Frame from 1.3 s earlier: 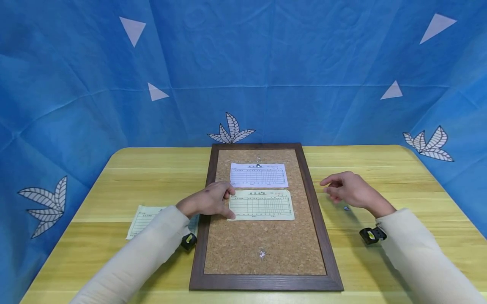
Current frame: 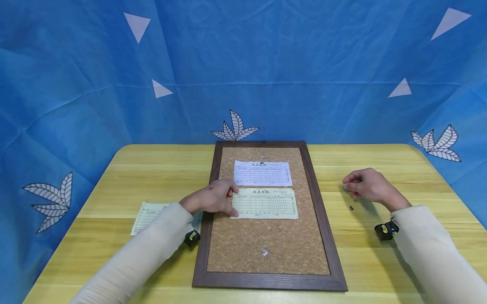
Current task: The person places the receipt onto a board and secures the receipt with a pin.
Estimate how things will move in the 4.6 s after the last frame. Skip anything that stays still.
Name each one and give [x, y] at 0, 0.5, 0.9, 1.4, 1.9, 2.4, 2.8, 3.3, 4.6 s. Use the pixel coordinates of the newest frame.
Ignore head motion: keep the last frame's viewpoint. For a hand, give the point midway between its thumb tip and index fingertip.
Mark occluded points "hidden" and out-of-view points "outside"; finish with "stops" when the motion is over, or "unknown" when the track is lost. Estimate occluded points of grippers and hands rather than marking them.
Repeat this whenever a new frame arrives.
small silver thumbtack: [343, 187] [343, 189] [344, 189] [339, 186] [330, 182] [323, 181] [317, 182] [312, 181] [307, 181]
right hand: [344, 185] [344, 188] [343, 189] [339, 185] [330, 183] [325, 182] [319, 182] [315, 182] [307, 180]

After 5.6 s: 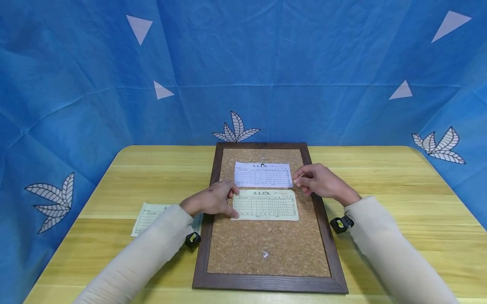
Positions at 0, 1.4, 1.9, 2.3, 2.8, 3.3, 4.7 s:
small silver thumbtack: [294, 183] [276, 185] [274, 186] [270, 187] [267, 192] stops
right hand: [296, 181] [277, 184] [275, 184] [272, 186] [270, 189] stops

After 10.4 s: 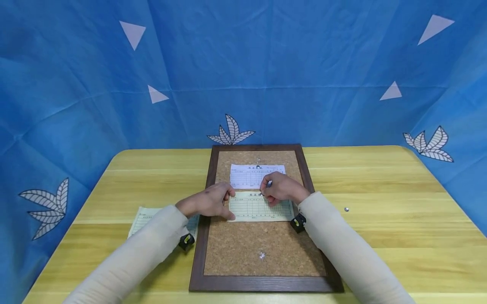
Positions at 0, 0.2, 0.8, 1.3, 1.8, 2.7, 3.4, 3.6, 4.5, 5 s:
left hand: [237, 206] [237, 207] [232, 205] [218, 202] [207, 204] [189, 209] [171, 211] [165, 210] [154, 212] [151, 212]
right hand: [264, 192] [266, 193] [274, 194] [282, 196] [290, 201] [303, 211] [313, 215] stops

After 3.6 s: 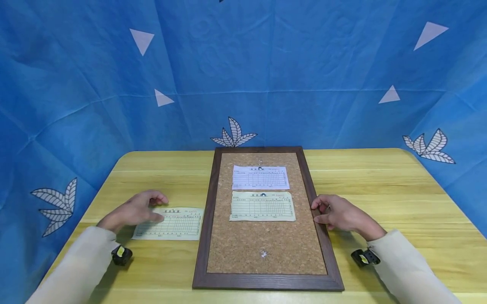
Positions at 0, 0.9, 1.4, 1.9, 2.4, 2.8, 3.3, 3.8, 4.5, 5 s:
pale green paper receipt: [168, 224] [168, 221] [169, 219] [162, 213] [157, 205] [160, 202] [166, 202] [172, 200] [178, 196] [182, 193]
left hand: [169, 210] [158, 211] [155, 211] [147, 205] [141, 197] [143, 194] [148, 193] [152, 192] [159, 187] [163, 185]
right hand: [314, 215] [314, 215] [314, 215] [314, 215] [315, 215] [314, 216] [308, 213] [294, 201] [277, 199] [264, 200]

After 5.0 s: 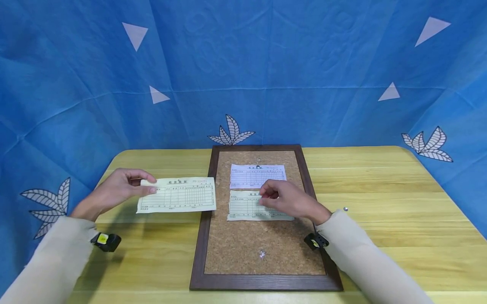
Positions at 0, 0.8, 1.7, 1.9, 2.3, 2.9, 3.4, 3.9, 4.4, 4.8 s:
pale green paper receipt: [177, 195] [181, 193] [185, 195] [188, 197] [191, 197] [202, 199] [211, 198] [219, 198] [227, 198] [236, 199]
left hand: [159, 185] [161, 183] [167, 185] [169, 186] [173, 189] [183, 191] [191, 190] [198, 190] [206, 190] [213, 191]
right hand: [262, 200] [241, 198] [225, 196] [224, 195] [227, 195] [237, 195] [245, 194] [253, 194] [261, 195] [269, 196]

